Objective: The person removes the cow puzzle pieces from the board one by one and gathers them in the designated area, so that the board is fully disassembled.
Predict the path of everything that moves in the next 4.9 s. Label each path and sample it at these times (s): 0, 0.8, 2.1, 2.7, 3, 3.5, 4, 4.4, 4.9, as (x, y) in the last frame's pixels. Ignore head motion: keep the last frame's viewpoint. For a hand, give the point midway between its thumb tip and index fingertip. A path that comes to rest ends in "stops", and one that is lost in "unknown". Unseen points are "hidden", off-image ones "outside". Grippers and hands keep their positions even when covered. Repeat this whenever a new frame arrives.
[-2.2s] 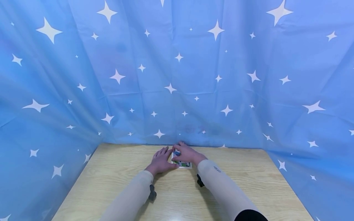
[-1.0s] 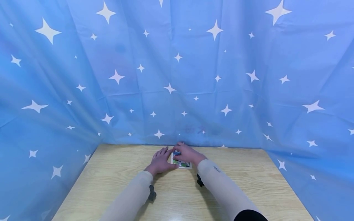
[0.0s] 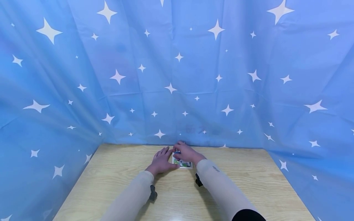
blue sky corner puzzle piece: (178, 153) (178, 153) (182, 150) (191, 146) (196, 145) (200, 146) (201, 149) (202, 152) (201, 154)
right hand: (178, 154) (178, 154) (184, 151) (192, 147) (197, 147) (201, 148) (203, 150) (203, 154) (203, 157)

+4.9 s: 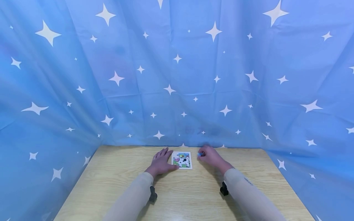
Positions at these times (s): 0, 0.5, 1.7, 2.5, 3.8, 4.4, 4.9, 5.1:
right hand: (202, 158) (202, 158) (199, 155) (186, 156) (181, 158) stops

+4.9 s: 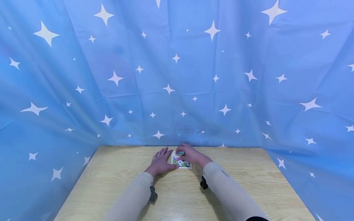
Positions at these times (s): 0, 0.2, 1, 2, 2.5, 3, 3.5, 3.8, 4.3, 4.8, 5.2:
blue and yellow edge puzzle piece: (181, 153) (181, 154) (182, 153) (188, 149) (194, 148) (198, 146) (203, 146) (206, 145) (208, 146) (210, 147) (210, 150)
right hand: (181, 157) (181, 156) (184, 155) (191, 150) (196, 149) (202, 147) (207, 147) (209, 146) (213, 146) (214, 148) (215, 151)

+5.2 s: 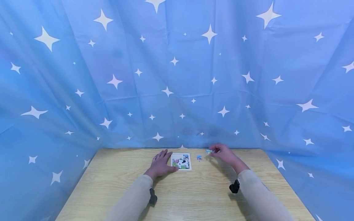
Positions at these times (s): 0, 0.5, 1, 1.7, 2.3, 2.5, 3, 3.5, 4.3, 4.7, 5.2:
blue and yellow edge puzzle piece: (209, 151) (208, 155) (208, 157) stops
right hand: (214, 153) (213, 156) (212, 158) (212, 158) (210, 154) (204, 154) (192, 158) (188, 159) (188, 160) (188, 160) (188, 157)

